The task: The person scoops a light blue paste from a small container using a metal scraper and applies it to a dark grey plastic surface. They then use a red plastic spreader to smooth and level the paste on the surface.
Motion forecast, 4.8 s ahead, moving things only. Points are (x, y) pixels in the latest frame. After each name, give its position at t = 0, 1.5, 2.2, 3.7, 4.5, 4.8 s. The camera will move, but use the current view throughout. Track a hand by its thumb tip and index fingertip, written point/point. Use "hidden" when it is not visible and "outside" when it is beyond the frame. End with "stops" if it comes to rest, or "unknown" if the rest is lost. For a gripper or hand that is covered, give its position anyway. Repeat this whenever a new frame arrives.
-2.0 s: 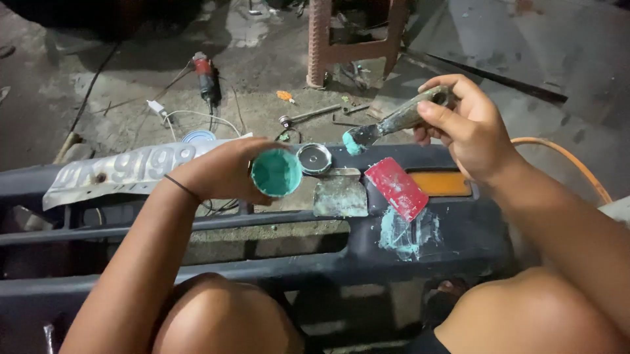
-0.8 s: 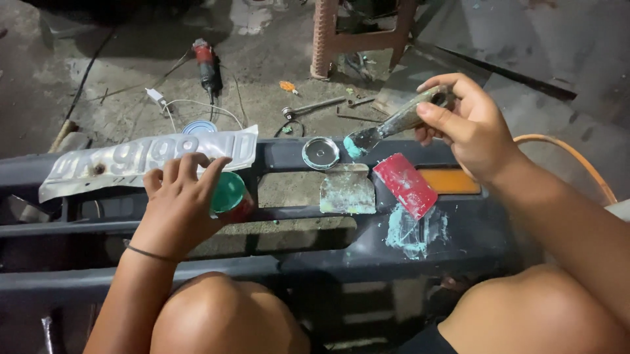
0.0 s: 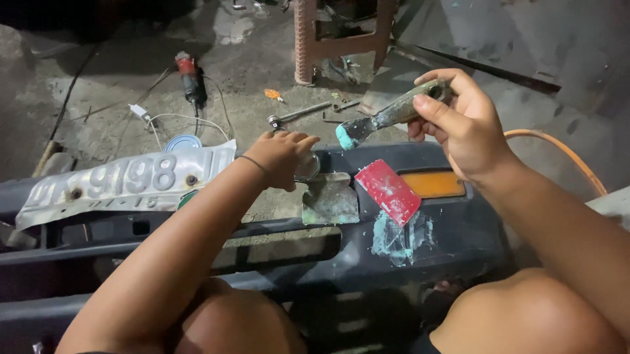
round can lid: (307, 165) (191, 212) (182, 210) stops
putty knife with handle: (392, 114) (367, 122) (454, 110) (434, 145) (426, 223) (417, 235)
red plastic spreader: (388, 193) (388, 193) (387, 190) (324, 201) (355, 205) (365, 199)
left hand: (292, 188)/(319, 138) (207, 234)/(176, 186) (363, 156)/(370, 158) (300, 225)/(304, 183) (344, 210)/(343, 191) (358, 206)/(358, 184)
right hand: (418, 100)/(421, 86) (391, 109)/(394, 94) (490, 98)/(485, 91) (493, 158)/(442, 139) (451, 256)/(443, 215) (437, 261)/(434, 231)

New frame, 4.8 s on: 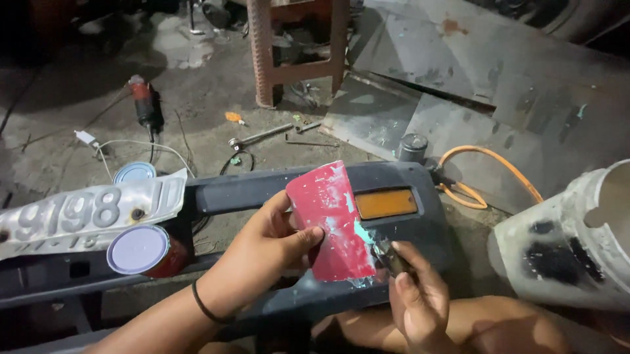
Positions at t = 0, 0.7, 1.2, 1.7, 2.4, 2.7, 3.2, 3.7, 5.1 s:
putty knife with handle: (384, 253) (380, 260) (381, 266) (386, 271) outside (424, 345) (371, 284) (351, 278) (223, 191)
red plastic spreader: (331, 222) (329, 239) (329, 248) (323, 254) outside outside (327, 290) (317, 276) (265, 281)
left hand: (323, 230)/(323, 208) (318, 244)/(315, 221) (317, 253)/(316, 225) (314, 261)/(311, 227) (260, 323)/(259, 247) (321, 352)/(320, 302) (316, 293)/(312, 267) (310, 283)/(311, 262) (261, 287)/(259, 265)
right hand: (403, 278)/(399, 247) (399, 289)/(395, 261) (397, 297)/(397, 266) (408, 303)/(398, 271) outside/(445, 338) outside/(420, 315) (385, 297)/(374, 273) (364, 291)/(354, 272) (231, 198)/(226, 182)

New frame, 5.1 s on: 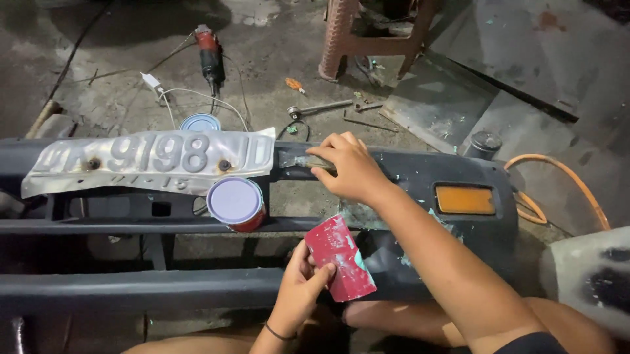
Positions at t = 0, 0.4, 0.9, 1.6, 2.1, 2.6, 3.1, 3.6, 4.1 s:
red plastic spreader: (340, 259) (337, 256) (332, 248) (329, 247) (424, 275) (481, 258) (468, 260) (474, 264) (485, 262)
flat metal scraper blade: (360, 213) (360, 213) (360, 213) (360, 213) (360, 213) (376, 208) (374, 205) (377, 256) (384, 266)
left hand: (332, 263)/(328, 242) (330, 263)/(323, 238) (325, 257)/(318, 237) (325, 258)/(310, 234) (429, 295)/(411, 268) (385, 194)/(358, 170) (368, 184)/(356, 158) (357, 260)/(364, 237) (373, 283)/(370, 255)
right hand: (313, 170)/(307, 153) (340, 164)/(338, 134) (377, 193)/(370, 167) (392, 189)/(390, 165) (434, 291)/(420, 275) (500, 271)/(499, 259) (489, 273)/(485, 260) (500, 272)/(489, 252) (480, 277)/(499, 261)

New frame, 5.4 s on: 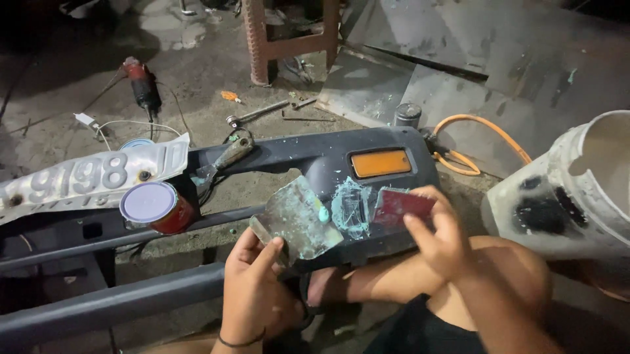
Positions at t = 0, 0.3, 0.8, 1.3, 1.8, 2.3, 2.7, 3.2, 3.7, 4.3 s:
red plastic spreader: (403, 207) (401, 184) (318, 182) (308, 217) (369, 202) (385, 216) (392, 179) (367, 216) (362, 205) (390, 173)
flat metal scraper blade: (297, 220) (314, 231) (304, 216) (283, 220) (310, 226) (336, 219) (335, 216) (324, 204) (320, 196) (312, 195)
left hand: (278, 239)/(283, 227) (293, 244)/(294, 221) (280, 223)/(281, 206) (264, 229)/(268, 213) (290, 236)/(293, 223) (321, 224)/(323, 212) (320, 218)/(318, 204) (313, 212)/(312, 216) (313, 208)/(314, 195) (297, 204)/(297, 200)
right hand: (410, 214)/(406, 204) (420, 181)/(405, 167) (352, 177)/(322, 180) (352, 194)/(312, 202) (384, 209)/(384, 184) (392, 230)/(396, 221) (410, 176)/(394, 157) (378, 204)/(359, 194) (378, 216)/(370, 206) (409, 181)/(404, 168)

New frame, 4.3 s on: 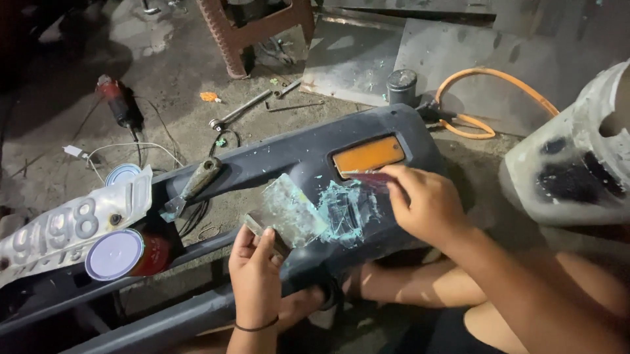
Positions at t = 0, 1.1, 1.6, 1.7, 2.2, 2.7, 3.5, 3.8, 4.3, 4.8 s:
red plastic spreader: (370, 178) (407, 180) (366, 209) (361, 209) (363, 230) (425, 167) (358, 189) (332, 238) (350, 248) (331, 232)
flat metal scraper blade: (286, 215) (320, 222) (308, 229) (308, 228) (323, 233) (309, 234) (312, 235) (320, 249) (312, 250) (287, 231)
left hand: (269, 230)/(269, 225) (307, 233)/(301, 215) (295, 241)/(290, 225) (295, 240)/(291, 225) (306, 242)/(308, 223) (292, 244)/(293, 227) (294, 241)/(296, 227) (305, 248)/(312, 229) (294, 253)/(301, 236) (275, 245)/(275, 229)
right hand: (392, 184)/(385, 170) (418, 168)/(411, 161) (373, 196)/(365, 192) (368, 198)/(362, 188) (366, 215)/(353, 195) (436, 155)/(426, 133) (376, 185)/(366, 165) (349, 223)/(331, 240) (395, 229)/(354, 239) (361, 240)/(331, 239)

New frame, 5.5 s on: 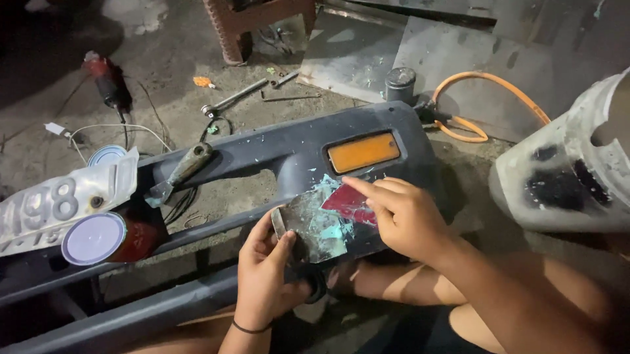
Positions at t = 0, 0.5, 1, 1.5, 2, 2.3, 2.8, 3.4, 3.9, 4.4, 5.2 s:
red plastic spreader: (350, 204) (344, 228) (338, 208) (363, 211) (348, 223) (346, 241) (359, 231) (361, 227) (354, 228) (342, 198) (357, 226)
flat metal scraper blade: (310, 228) (305, 230) (284, 219) (276, 222) (309, 241) (279, 220) (276, 242) (276, 247) (282, 250) stops
left hand: (292, 232)/(288, 208) (289, 233)/(293, 212) (265, 227)/(266, 228) (255, 231)/(255, 209) (292, 240)/(288, 218) (259, 228)/(255, 207) (258, 250)/(258, 230) (257, 255)/(256, 233) (261, 258)/(255, 234) stops
right hand: (375, 199)/(346, 178) (368, 219)/(330, 206) (358, 215)/(349, 203) (376, 201)/(350, 193) (369, 213)/(341, 199) (356, 230)/(333, 212) (353, 252)/(345, 242) (363, 238)/(348, 232) (359, 252)/(340, 235) (355, 203)/(334, 203) (372, 245)/(343, 233)

